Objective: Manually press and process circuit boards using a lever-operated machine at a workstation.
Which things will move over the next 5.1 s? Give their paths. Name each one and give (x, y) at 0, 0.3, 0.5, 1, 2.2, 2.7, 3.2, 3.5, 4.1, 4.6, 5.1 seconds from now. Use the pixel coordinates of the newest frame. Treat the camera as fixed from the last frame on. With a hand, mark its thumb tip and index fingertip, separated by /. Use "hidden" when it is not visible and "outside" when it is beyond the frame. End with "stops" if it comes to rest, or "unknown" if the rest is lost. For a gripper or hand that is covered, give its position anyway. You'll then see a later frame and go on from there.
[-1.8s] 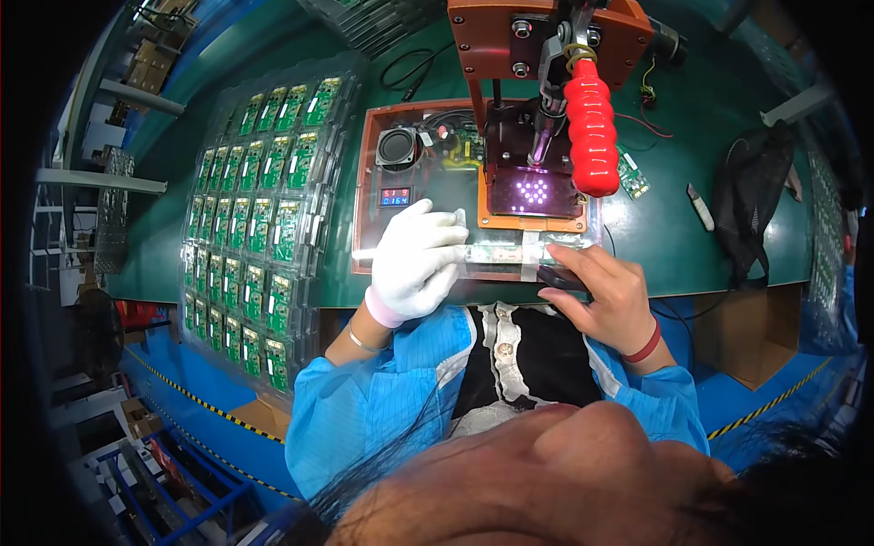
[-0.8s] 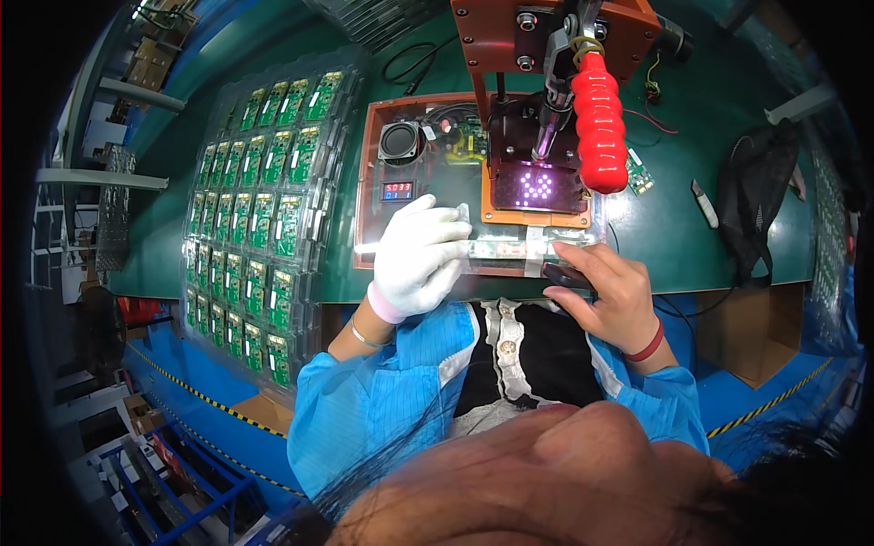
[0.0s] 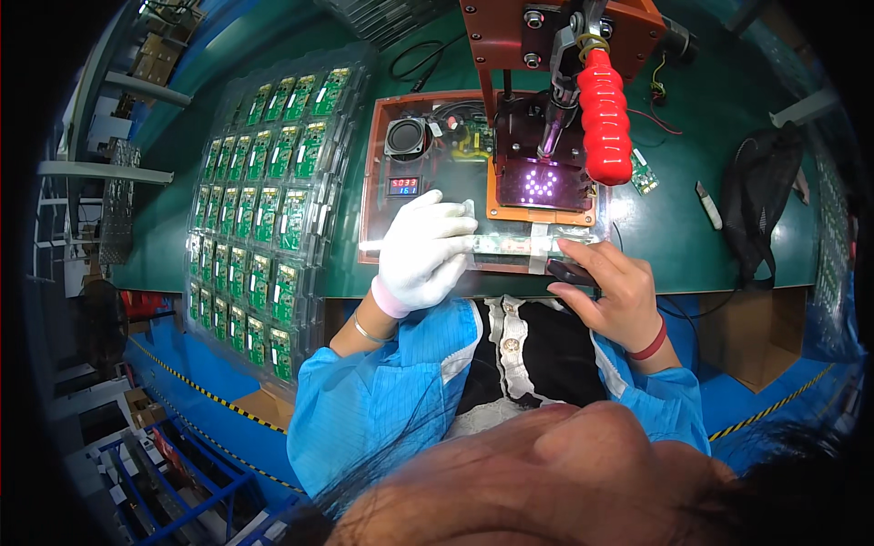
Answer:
small black handheld device: (571, 273) (600, 273) (622, 270) (655, 272) (668, 259) (672, 247) (667, 245) (664, 245) (662, 255) (646, 238) (626, 237)
right hand: (561, 288)/(563, 243) (573, 280)/(583, 239) (587, 274)/(606, 235) (626, 279)/(630, 238) (664, 262)/(647, 232) (665, 253)/(672, 207) unknown

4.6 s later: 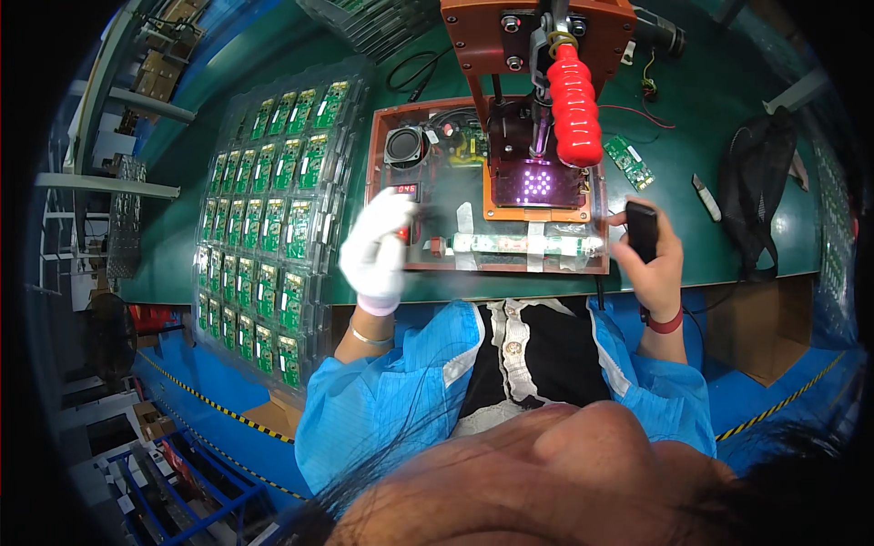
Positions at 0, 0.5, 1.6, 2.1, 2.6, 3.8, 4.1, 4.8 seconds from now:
small black handheld device: (642, 231) (622, 231) (662, 233) (717, 205) hidden outside outside hidden
red ribbed press lever: (574, 106) (574, 106) (574, 106) (574, 106) outside outside outside outside
green circuit board: (538, 183) (538, 183) (538, 183) (538, 183) (538, 183) (447, 183) (225, 142) (233, 132)
left hand: (410, 241)/(421, 225) (361, 221)/(370, 201) (374, 233)/(374, 199) (388, 232)/(381, 194) (393, 227)/(392, 193) (391, 214)/(407, 199) (222, 152)/(227, 134) (240, 132)/(243, 121)
right hand: (620, 245)/(631, 199) (593, 256)/(603, 211) (627, 243)/(638, 208) (676, 195)/(707, 161) unknown

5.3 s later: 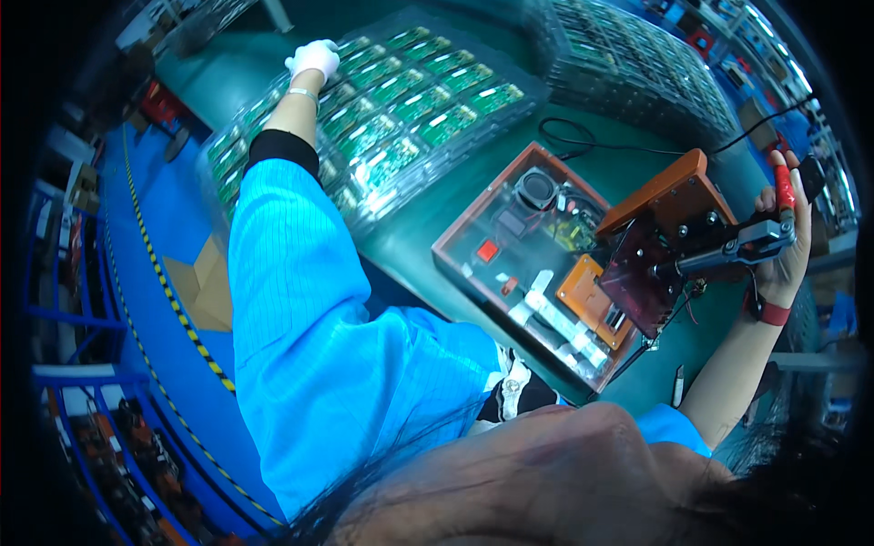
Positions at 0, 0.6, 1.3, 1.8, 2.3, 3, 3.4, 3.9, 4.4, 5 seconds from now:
small black handheld device: (808, 177) (792, 149) hidden hidden hidden (798, 154) hidden hidden hidden hidden
red ribbed press lever: (784, 188) (762, 133) (767, 136) (784, 159) (781, 147) (767, 143) (758, 137) hidden hidden hidden
clear plastic tray of circuit boards: (366, 112) (333, 135) (330, 121) (343, 106) stops
green circuit board: hidden hidden (297, 242) (297, 242) (302, 237) (336, 193) (511, 218) (505, 233) (497, 234) (582, 299)
left hand: (329, 57)/(333, 54) (213, 206)/(212, 213) (213, 182)/(206, 168) (221, 159)/(221, 147) (290, 252)/(294, 229) (325, 219)/(331, 159) (502, 231)/(516, 181) (474, 234)/(510, 200) (460, 239)/(493, 218) (567, 305)/(594, 279)
right hand: (797, 179)/(780, 148) (780, 142)/(762, 118) (778, 142)/(764, 119) (790, 168)/(779, 141) (783, 159)/(774, 132) (785, 152)/(769, 128) (768, 143)/(757, 132) (746, 115)/(735, 112) (584, 468)/(563, 454) (786, 157)/(774, 158)

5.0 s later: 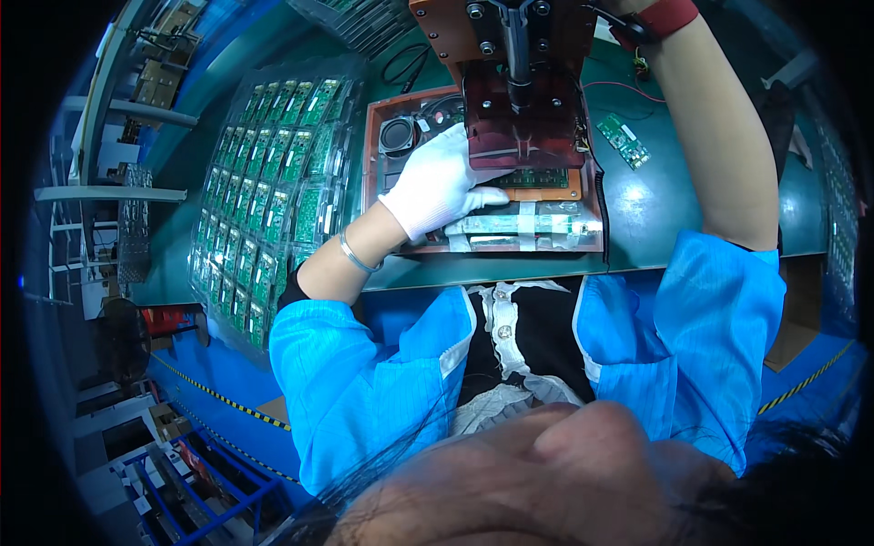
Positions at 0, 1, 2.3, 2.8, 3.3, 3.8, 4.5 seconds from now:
left hand: (505, 198)/(512, 153) (506, 241)/(503, 184) (388, 201)/(386, 160) (385, 204)/(386, 172) stops

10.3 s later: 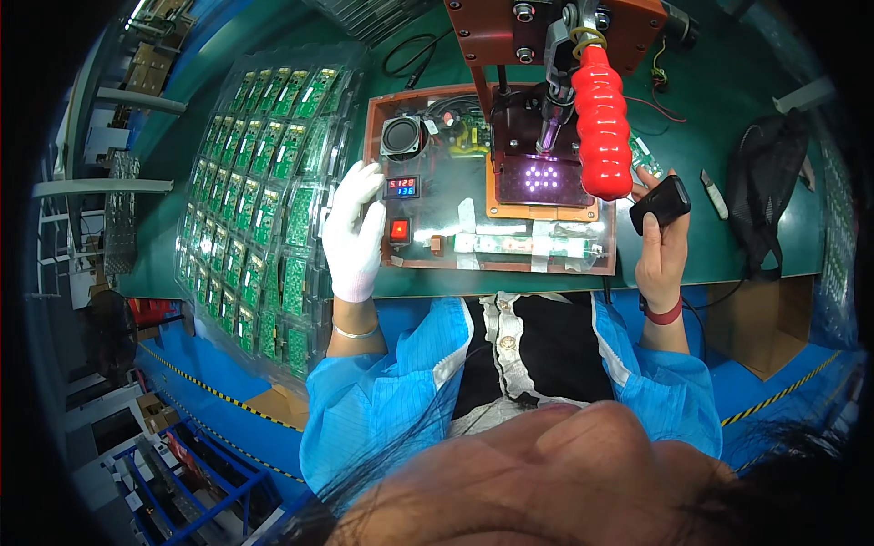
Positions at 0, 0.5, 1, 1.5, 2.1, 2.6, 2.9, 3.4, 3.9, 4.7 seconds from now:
small black handheld device: (660, 205) (667, 204) (584, 295) (563, 284) (573, 293) (588, 295) (579, 286) (576, 280) (581, 276) (588, 273)
right hand: (646, 216)/(663, 169) (666, 211)/(673, 167) (575, 295)/(576, 261) (555, 291)/(553, 257) (564, 293)/(563, 263) (572, 292)/(577, 263) (568, 288)/(573, 257) (564, 288)/(575, 252) stops

